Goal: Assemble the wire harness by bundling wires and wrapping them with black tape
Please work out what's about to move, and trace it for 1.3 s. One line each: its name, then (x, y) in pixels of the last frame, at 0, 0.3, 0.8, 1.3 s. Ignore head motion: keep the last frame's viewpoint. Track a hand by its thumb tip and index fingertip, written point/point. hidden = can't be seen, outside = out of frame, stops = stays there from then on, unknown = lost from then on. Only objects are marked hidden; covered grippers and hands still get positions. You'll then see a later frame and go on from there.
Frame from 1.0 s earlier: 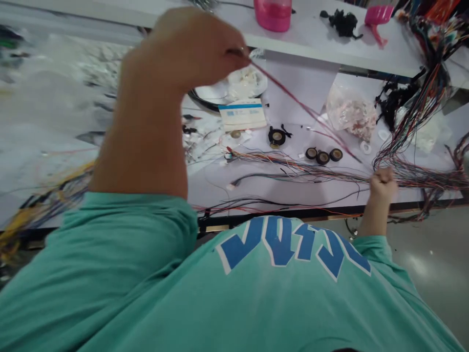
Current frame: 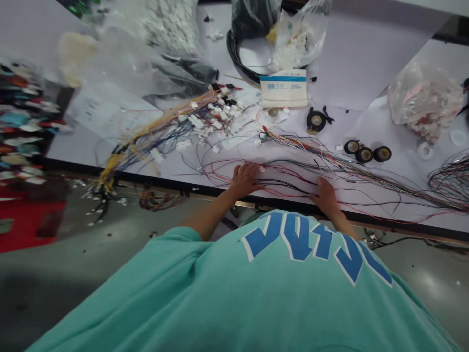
red and black wire bundle: (286, 186) (275, 183) (273, 190) (272, 194)
left hand: (262, 185)/(259, 168) (248, 176)/(245, 175) (248, 175)/(246, 176) (261, 168)/(258, 158)
right hand: (311, 193)/(315, 182) (307, 199)/(297, 194) (301, 198)/(295, 195) (295, 203)/(293, 201)

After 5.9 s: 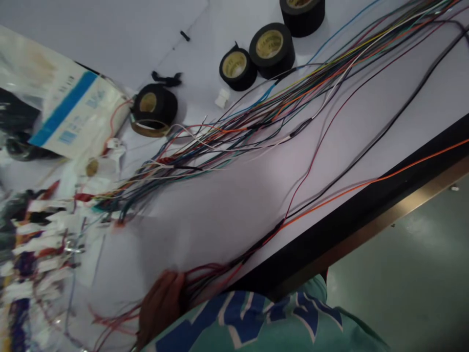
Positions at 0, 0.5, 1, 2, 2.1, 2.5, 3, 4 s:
red and black wire bundle: hidden (233, 261) (233, 244) (200, 219) (203, 217) (196, 220) (175, 226) (185, 247)

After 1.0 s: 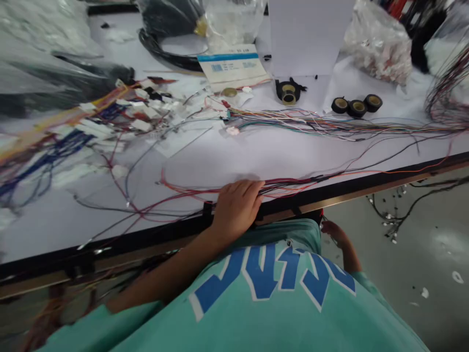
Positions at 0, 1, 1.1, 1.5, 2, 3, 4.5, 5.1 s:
red and black wire bundle: (282, 184) (268, 160) (271, 160) (264, 160) (252, 156) (261, 168) (264, 173) (250, 174)
left hand: (260, 195)/(264, 184) (227, 171)/(239, 160) (226, 173)/(239, 163) (214, 169)/(226, 170) (198, 170)/(212, 161) (239, 165)/(246, 153) (263, 156)/(267, 158) (201, 151)/(215, 152)
right hand: (322, 219)/(320, 222) (316, 152)/(310, 153) (323, 154)/(316, 155) (305, 163)/(300, 159) (301, 152)/(294, 152) (299, 156)/(294, 158) (290, 157)/(289, 161) (291, 160)/(293, 164)

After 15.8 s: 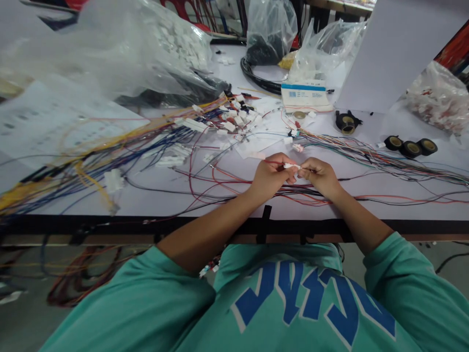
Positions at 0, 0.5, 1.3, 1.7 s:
short red wire with white connector: (292, 167) (291, 153) (294, 150) (291, 154)
left hand: (302, 168)/(295, 167) (278, 141)/(277, 145) (273, 142)/(275, 142) (275, 150)/(275, 148)
right hand: (296, 171)/(299, 174) (314, 155)/(316, 151) (368, 197)/(358, 196) (365, 196)/(359, 194)

